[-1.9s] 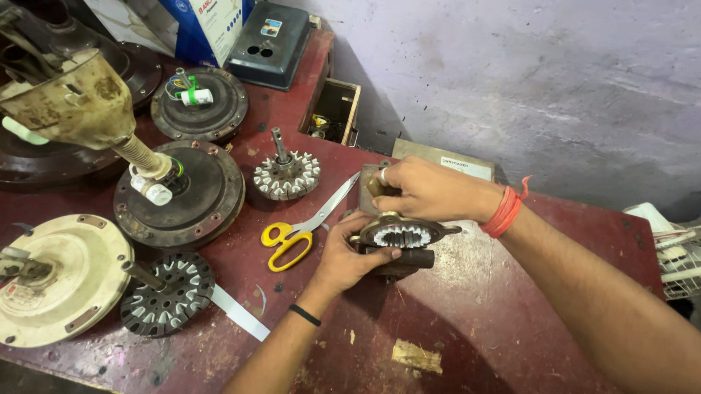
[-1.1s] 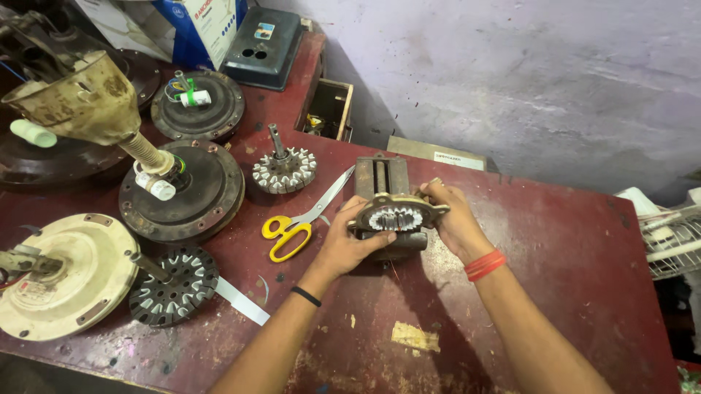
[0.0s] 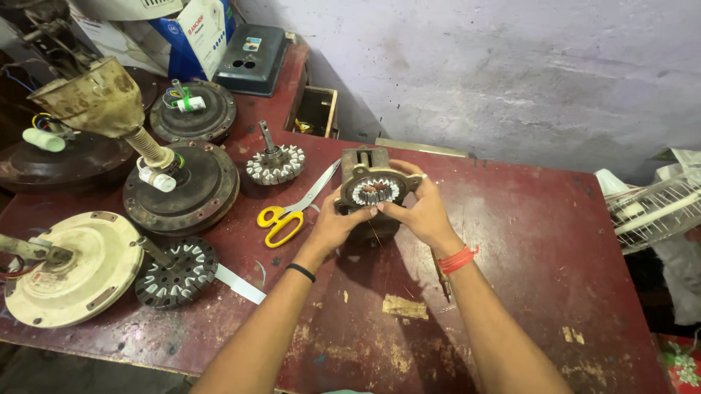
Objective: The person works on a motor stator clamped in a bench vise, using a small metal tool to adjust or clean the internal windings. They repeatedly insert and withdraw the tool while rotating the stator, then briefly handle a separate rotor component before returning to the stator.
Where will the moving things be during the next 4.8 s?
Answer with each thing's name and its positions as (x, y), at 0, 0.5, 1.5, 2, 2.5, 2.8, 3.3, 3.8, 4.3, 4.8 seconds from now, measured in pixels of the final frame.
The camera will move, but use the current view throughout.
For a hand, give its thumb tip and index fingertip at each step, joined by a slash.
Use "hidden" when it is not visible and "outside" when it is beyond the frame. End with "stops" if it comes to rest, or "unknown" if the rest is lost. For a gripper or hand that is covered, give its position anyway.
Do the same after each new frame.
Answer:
thin copper wire: (376, 235) (376, 235) (373, 234) (398, 236) (391, 233) (388, 231) (396, 217) (371, 213) hidden hidden
left hand: (375, 211)/(372, 189) (372, 211)/(369, 186) (374, 210)/(373, 186) (374, 214)/(373, 190) (373, 212)/(371, 186) (372, 213)/(370, 184) (375, 214)/(372, 190) (371, 213)/(372, 189) (369, 215)/(365, 189) (338, 171)/(354, 175)
right hand: (379, 205)/(389, 161) (380, 206)/(390, 167) (374, 258)/(378, 246) (440, 278)/(416, 255) (379, 245)/(373, 231) (403, 242)/(402, 245) (419, 206)/(420, 205) (368, 215)/(373, 208) (369, 209)/(369, 200) (366, 211)/(368, 206)

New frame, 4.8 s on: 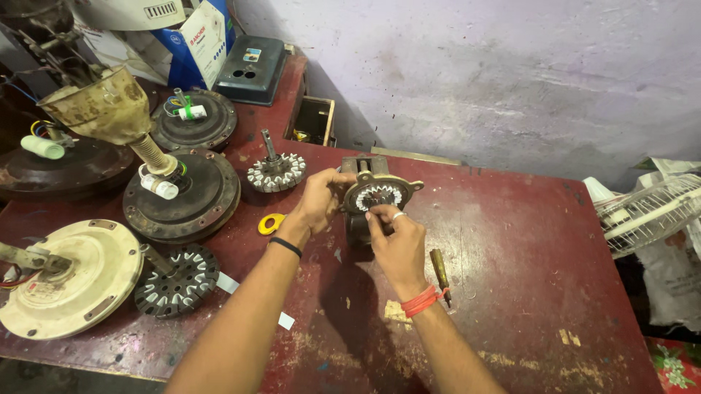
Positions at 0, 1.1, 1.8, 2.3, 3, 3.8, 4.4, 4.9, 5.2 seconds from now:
yellow-handled scissors: (277, 222) (277, 222) (277, 222) (305, 256) (301, 264) stops
light slotted motor core with shaft: (276, 172) (276, 172) (276, 172) (276, 172) (262, 136) (271, 156) stops
dark slotted motor core with shaft: (177, 281) (177, 281) (177, 281) (177, 281) (177, 281) (177, 281) (166, 286) (224, 296) (212, 282)
thin copper wire: hidden (378, 212) (379, 213) (377, 230) stops
left hand: (340, 177)/(356, 180) (338, 188)/(358, 182) (325, 193)/(331, 185) (307, 277)/(300, 268) (265, 148)/(260, 138) (263, 294)/(245, 275) (151, 301)/(133, 312) (224, 322)/(189, 326) (204, 307)/(175, 314)
right hand: (371, 215)/(372, 210) (381, 214)/(383, 215) (380, 218)/(386, 218) (440, 245)/(440, 243) (452, 270)/(451, 269) (410, 233)/(422, 217) (410, 232)/(414, 220) (408, 233)/(409, 225) (405, 232)/(407, 221)

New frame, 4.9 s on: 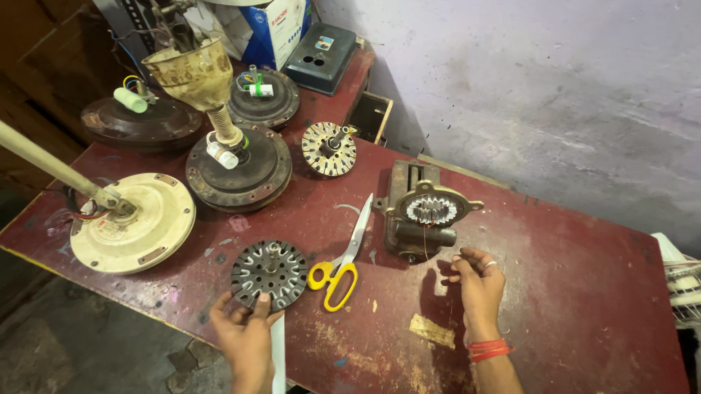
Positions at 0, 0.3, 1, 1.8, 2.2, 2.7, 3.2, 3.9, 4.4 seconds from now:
motor stator ring with white slot liners: (432, 208) (432, 208) (436, 211) (484, 290) (484, 290) (484, 290) (484, 290) (484, 290) (449, 321)
metal bench vise: (414, 206) (414, 206) (419, 207) (448, 275) (448, 275) (448, 275) (448, 275) (448, 275) (425, 279)
yellow-handled scissors: (344, 260) (344, 260) (344, 260) (338, 235) (333, 262) stops
dark slotted motor core with shaft: (268, 276) (259, 259) stops
left hand: (263, 299)/(231, 294) (247, 280)/(220, 280) (334, 276)/(320, 259) (369, 255)/(364, 233) (411, 175)/(405, 158) (416, 161)/(392, 145) (433, 144)/(416, 136) (387, 308)/(411, 254) (400, 342)/(413, 292)
right hand: (459, 258)/(461, 249) (455, 256)/(459, 245) (420, 251)/(442, 210) (514, 346)/(490, 280) (500, 177)/(504, 173) (489, 188)/(494, 194) (488, 188)/(493, 195) (492, 317)/(490, 278) (440, 344)/(450, 314)

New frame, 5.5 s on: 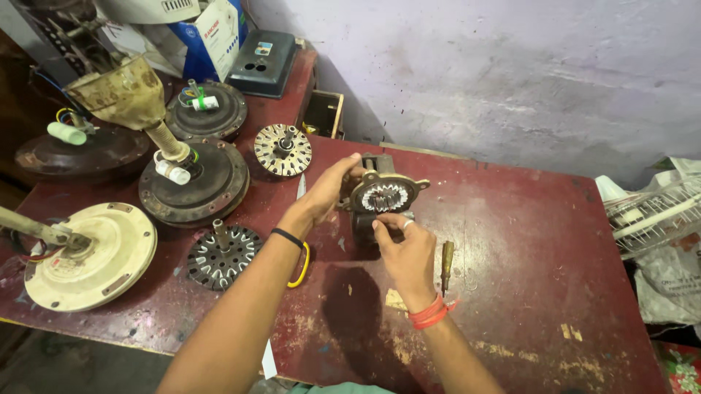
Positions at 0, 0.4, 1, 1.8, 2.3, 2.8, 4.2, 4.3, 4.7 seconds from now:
motor stator ring with white slot liners: (384, 196) (388, 196) (386, 195) (385, 197) (384, 198) (387, 199) (373, 169) stops
metal bench vise: (375, 188) (374, 190) (374, 190) (374, 190) (374, 190) (377, 193) (364, 192) (364, 195) (364, 199)
thin copper wire: (379, 218) (381, 215) (386, 208) (385, 211) (385, 214) hidden (363, 207) stops
left hand: (355, 155)/(375, 178) (360, 163)/(365, 178) (345, 175)/(366, 182) (343, 179)/(369, 187) (357, 219)/(372, 190) (358, 214)/(365, 194) (349, 181)/(363, 165) (349, 176)/(361, 155) (373, 185)/(373, 147)
right hand: (377, 223)/(380, 218) (381, 220)/(383, 215) (389, 212)/(394, 215) (386, 215)/(390, 213) (385, 218)/(393, 216) (396, 224)/(413, 201) (372, 185)/(377, 157) stops

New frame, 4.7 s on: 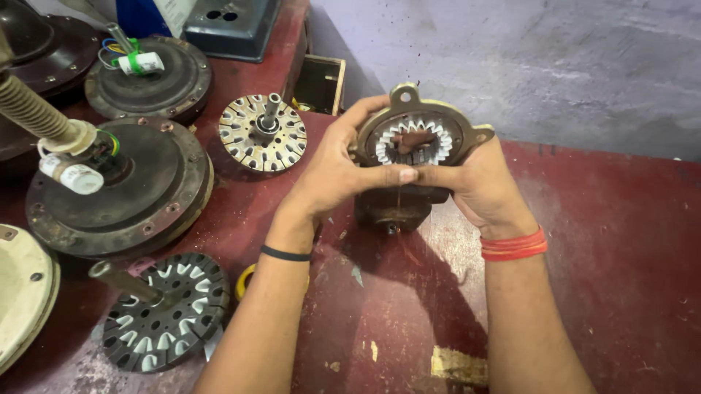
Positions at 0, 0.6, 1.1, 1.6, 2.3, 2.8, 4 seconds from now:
thin copper wire: (398, 213) (398, 213) (398, 213) (400, 195) (404, 182) (396, 235) (382, 224)
left hand: (408, 177)/(404, 108) (399, 177)/(403, 120) (385, 176)/(329, 178) (385, 202)/(389, 214) (399, 183)/(385, 212) (394, 186)/(383, 223) (398, 170)/(374, 103)

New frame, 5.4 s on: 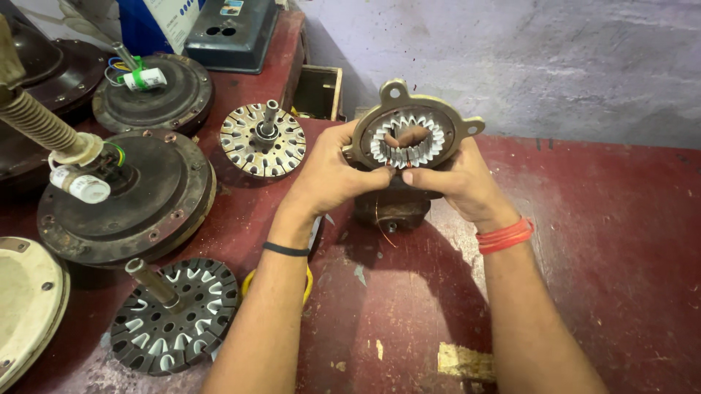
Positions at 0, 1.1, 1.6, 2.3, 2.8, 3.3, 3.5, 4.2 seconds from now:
thin copper wire: (377, 219) (392, 195) (354, 275) (363, 244) (418, 232) (405, 206) (402, 210) (432, 178)
right hand: (406, 177)/(404, 138) (373, 239)/(388, 236) (403, 313)/(401, 305) (394, 232)/(366, 213) (430, 236)/(419, 226) (406, 185)/(395, 147) (398, 176)/(388, 137) (462, 189)/(459, 164)

